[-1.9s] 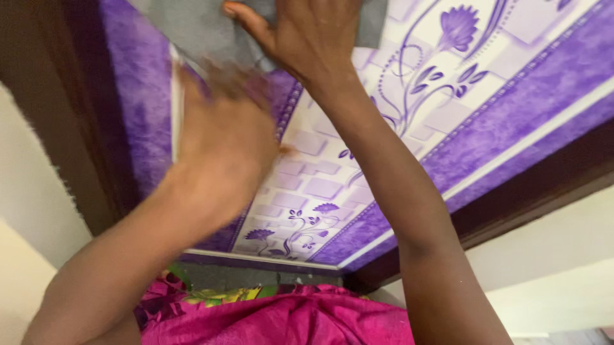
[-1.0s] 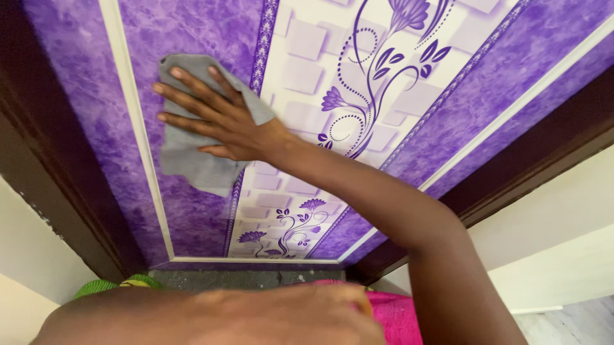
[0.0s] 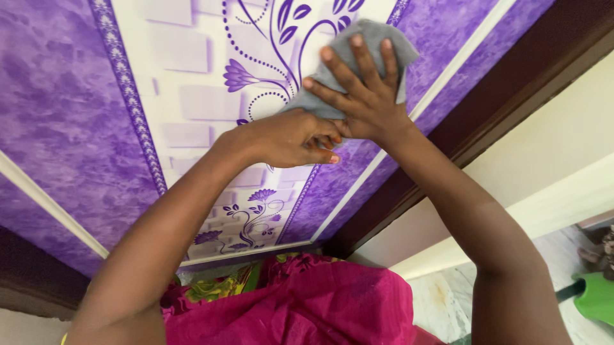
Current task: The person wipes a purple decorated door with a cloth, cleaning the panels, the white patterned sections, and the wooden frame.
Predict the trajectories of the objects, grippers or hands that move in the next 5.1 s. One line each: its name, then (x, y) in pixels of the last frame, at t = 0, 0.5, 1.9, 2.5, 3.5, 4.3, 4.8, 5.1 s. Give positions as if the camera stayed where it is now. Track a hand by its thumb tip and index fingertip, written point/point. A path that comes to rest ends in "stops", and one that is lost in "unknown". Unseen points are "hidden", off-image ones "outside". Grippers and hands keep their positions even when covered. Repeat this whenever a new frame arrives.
grey cleaning cloth: (353, 77) (362, 141) (17, 143) (122, 213) (316, 203) (235, 261) (255, 164) (246, 181)
left hand: (337, 163)/(336, 145) (340, 187)/(339, 171) outside (89, 185)/(89, 178) (282, 218)/(308, 200) (207, 285)/(224, 266) (246, 197)/(227, 156) (222, 204)/(229, 176)
right hand: (316, 128)/(302, 77) (343, 150)/(369, 125) (54, 221)/(46, 165) (151, 236)/(142, 215) (291, 232)/(304, 213) (255, 272)/(250, 256) (266, 200)/(277, 180) (251, 203)/(267, 178)

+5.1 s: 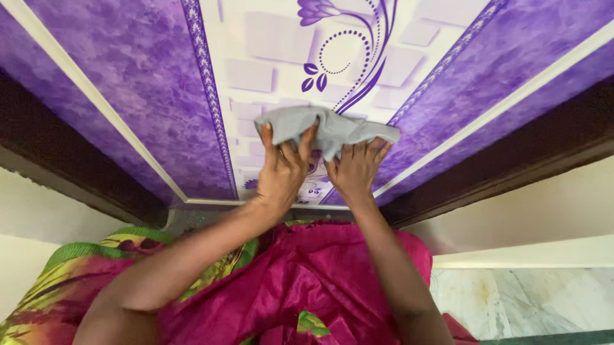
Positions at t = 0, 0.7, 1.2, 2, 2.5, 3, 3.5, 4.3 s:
grey cleaning cloth: (326, 131) (260, 209) (198, 190) outside outside outside outside (170, 210)
left hand: (297, 151)/(312, 122) (242, 227)/(252, 211) (202, 219)/(184, 193) outside unknown
right hand: (324, 156)/(348, 133) (281, 219)/(270, 203) (230, 202)/(216, 183) (295, 54)/(340, 2) (379, 69)/(451, 31) (377, 78)/(445, 48) (360, 94)/(415, 70) (351, 105)/(398, 82)

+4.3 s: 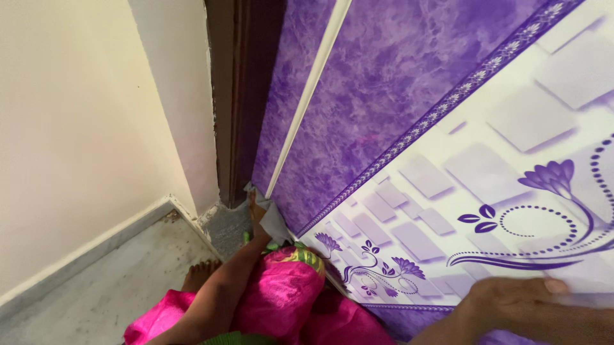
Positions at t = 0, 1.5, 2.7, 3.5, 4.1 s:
grey cleaning cloth: (269, 217) outside (211, 198) (236, 24) (538, 127)
left hand: (275, 206)/(257, 190) outside (233, 194)/(207, 190) (275, 39)/outside outside
right hand: (546, 290)/outside (561, 295)/outside (545, 308)/outside (532, 294)/outside (544, 344)/outside

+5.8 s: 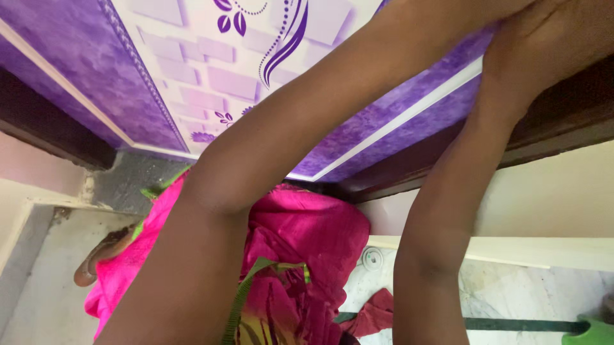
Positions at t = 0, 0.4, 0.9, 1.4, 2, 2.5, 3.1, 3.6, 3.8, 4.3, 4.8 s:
grey cleaning cloth: (577, 5) (508, 39) (416, 121) (357, 167) (342, 177) (337, 178) (335, 180) (313, 166) (325, 138) outside hidden

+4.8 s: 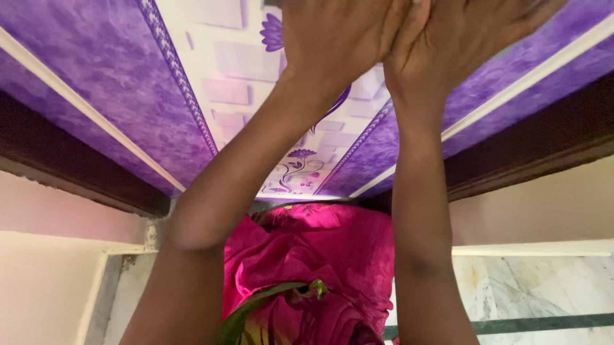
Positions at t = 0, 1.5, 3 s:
grey cleaning cloth: hidden (290, 197) (348, 115)
left hand: outside/(374, 10) (287, 212)/(285, 194) (365, 128)/(371, 93)

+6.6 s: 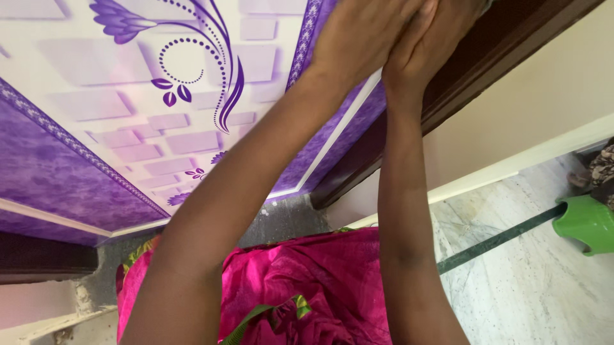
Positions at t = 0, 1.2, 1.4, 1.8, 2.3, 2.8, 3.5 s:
grey cleaning cloth: hidden (335, 143) (325, 152) (317, 166) (311, 173) (302, 185) (298, 194)
left hand: (396, 24)/outside (323, 157)/(334, 141) (316, 166)/(326, 152) (304, 176)/(313, 162) (297, 183)/(306, 170) (289, 194)/(297, 181) (275, 206)/(289, 192)
right hand: (426, 10)/outside (324, 153)/(343, 138) (318, 160)/(337, 147) (307, 171)/(316, 165) (302, 177)/(306, 168) (293, 190)/(298, 179) (305, 201)/(303, 188)

